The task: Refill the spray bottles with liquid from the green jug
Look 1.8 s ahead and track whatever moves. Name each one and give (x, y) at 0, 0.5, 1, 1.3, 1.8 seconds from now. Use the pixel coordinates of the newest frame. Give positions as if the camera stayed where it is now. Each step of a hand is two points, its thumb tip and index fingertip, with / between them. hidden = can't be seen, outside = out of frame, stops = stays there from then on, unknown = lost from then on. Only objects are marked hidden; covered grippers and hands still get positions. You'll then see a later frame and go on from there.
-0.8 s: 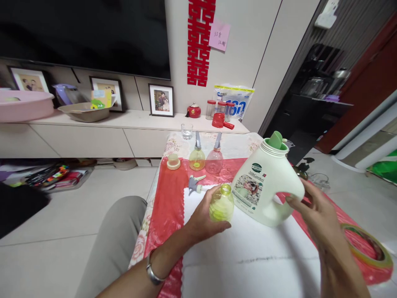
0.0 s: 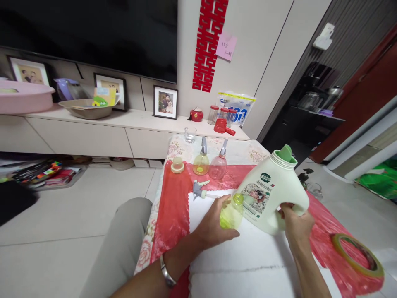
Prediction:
large pale green detergent jug: (270, 194) (289, 198) (320, 237) (319, 249) (320, 254)
left hand: (237, 237)/(230, 197) (237, 238)/(231, 196) (233, 228)/(226, 193) stops
right hand: (281, 203)/(285, 207) (306, 206)/(314, 210) (353, 234)/(355, 227) (352, 237)/(354, 234) (350, 239)/(347, 229)

